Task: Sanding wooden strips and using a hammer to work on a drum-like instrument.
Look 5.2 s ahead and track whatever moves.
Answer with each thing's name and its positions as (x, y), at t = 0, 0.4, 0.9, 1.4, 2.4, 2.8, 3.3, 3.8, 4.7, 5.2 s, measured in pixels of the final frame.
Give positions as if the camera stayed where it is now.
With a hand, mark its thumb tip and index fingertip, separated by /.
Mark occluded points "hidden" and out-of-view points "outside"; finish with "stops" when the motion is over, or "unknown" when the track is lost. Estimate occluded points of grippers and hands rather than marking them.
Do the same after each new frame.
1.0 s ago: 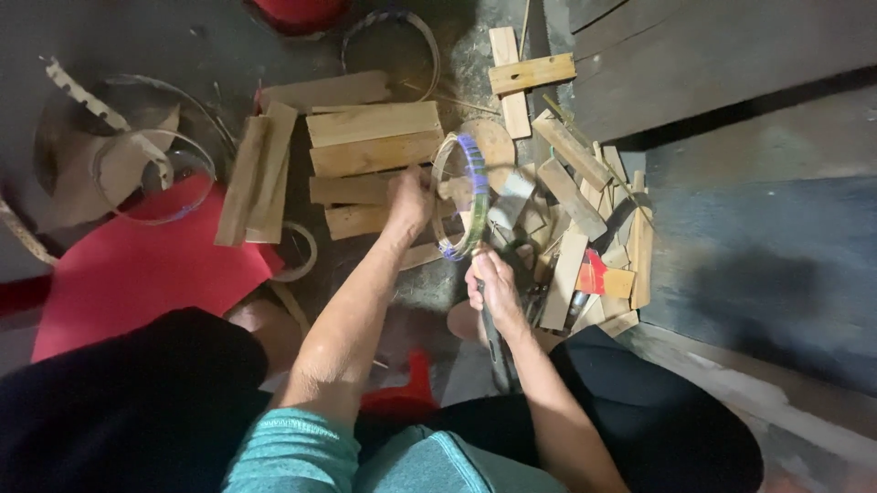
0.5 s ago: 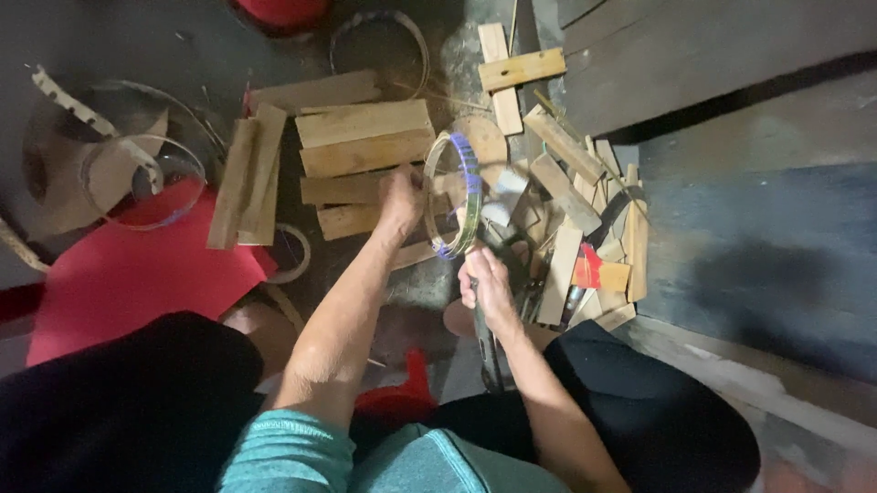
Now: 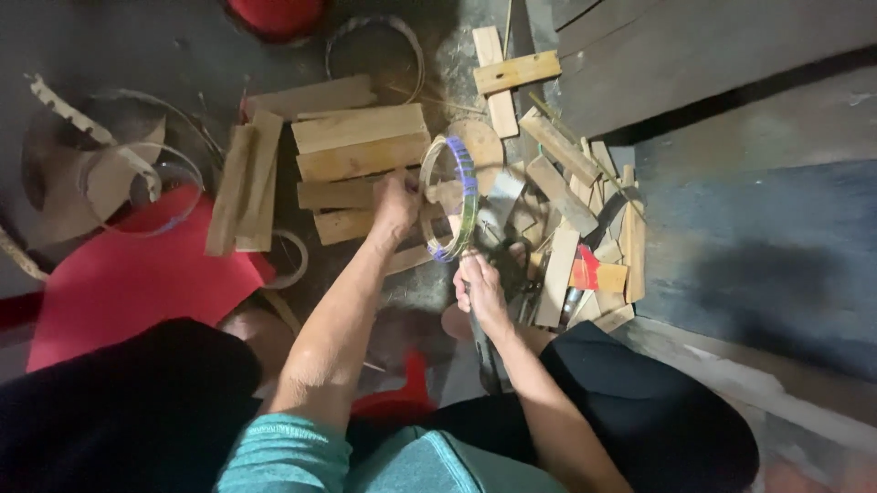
bamboo hoop with purple binding: (448, 199) (447, 196) (446, 202) (444, 204) (455, 281) (526, 369) (548, 380) (513, 317) (458, 176) (469, 182)
claw hammer: (471, 294) (469, 290) (529, 206) (513, 216) hidden hidden (546, 199) stops
flat brown wooden strip: (364, 193) (364, 193) (364, 193) (356, 197) hidden hidden (646, 210) (549, 172) (366, 171) (382, 191)
left hand: (421, 191)/(420, 186) (422, 196)/(418, 190) (421, 202)/(421, 180) (399, 204)/(408, 188) (510, 183)/(499, 148) (567, 276)/(582, 209) (576, 305)/(598, 254) (527, 221)/(525, 185) (382, 172)/(381, 167) (403, 191)/(398, 183)
right hand: (467, 253)/(459, 279) (469, 254)/(459, 269) (518, 195)/(523, 184) (498, 207)/(505, 188) (530, 205)/(538, 165) (606, 273)/(616, 233) (605, 305)/(630, 279) (562, 229)/(563, 190) (489, 201)/(500, 159) (490, 193)/(493, 163)

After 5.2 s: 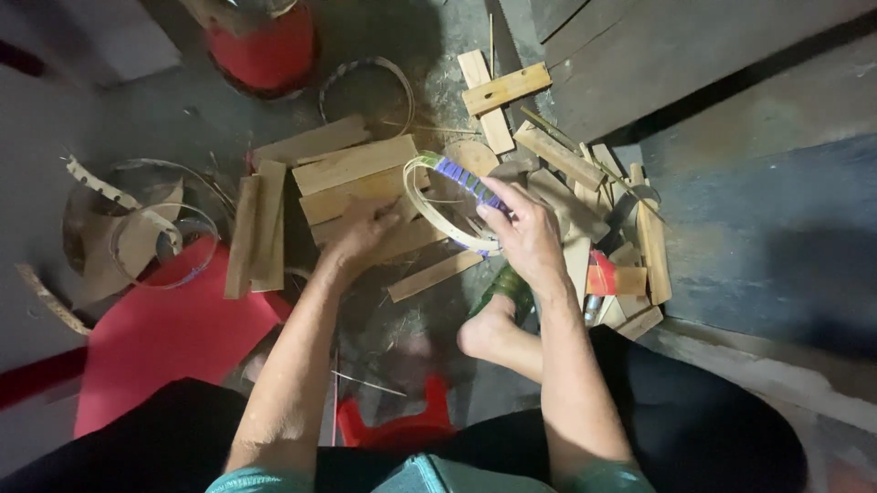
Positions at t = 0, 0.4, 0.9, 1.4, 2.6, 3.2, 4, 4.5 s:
bamboo hoop with purple binding: (455, 203) (458, 207) (431, 215) (435, 212) (412, 187) (414, 186) (411, 192) (426, 198)
claw hammer: (522, 199) (522, 199) (522, 199) (522, 199) (485, 296) (432, 282) (430, 275) (540, 218)
flat brown wooden strip: (377, 219) (379, 224) (378, 228) (388, 221) (401, 267) stops
left hand: (398, 216)/(395, 209) (406, 225)/(414, 203) (419, 214)/(410, 207) (409, 227)/(394, 224) (376, 213)/(373, 220) (364, 207)/(377, 220) (361, 211)/(366, 208) (376, 206)/(369, 193)
right hand: (477, 210)/(476, 181) (480, 211)/(474, 183) (451, 223)/(443, 194) (558, 208)/(559, 203) (498, 295)/(471, 300) (439, 275)/(436, 286) (442, 279)/(440, 283) (540, 226)/(533, 229)

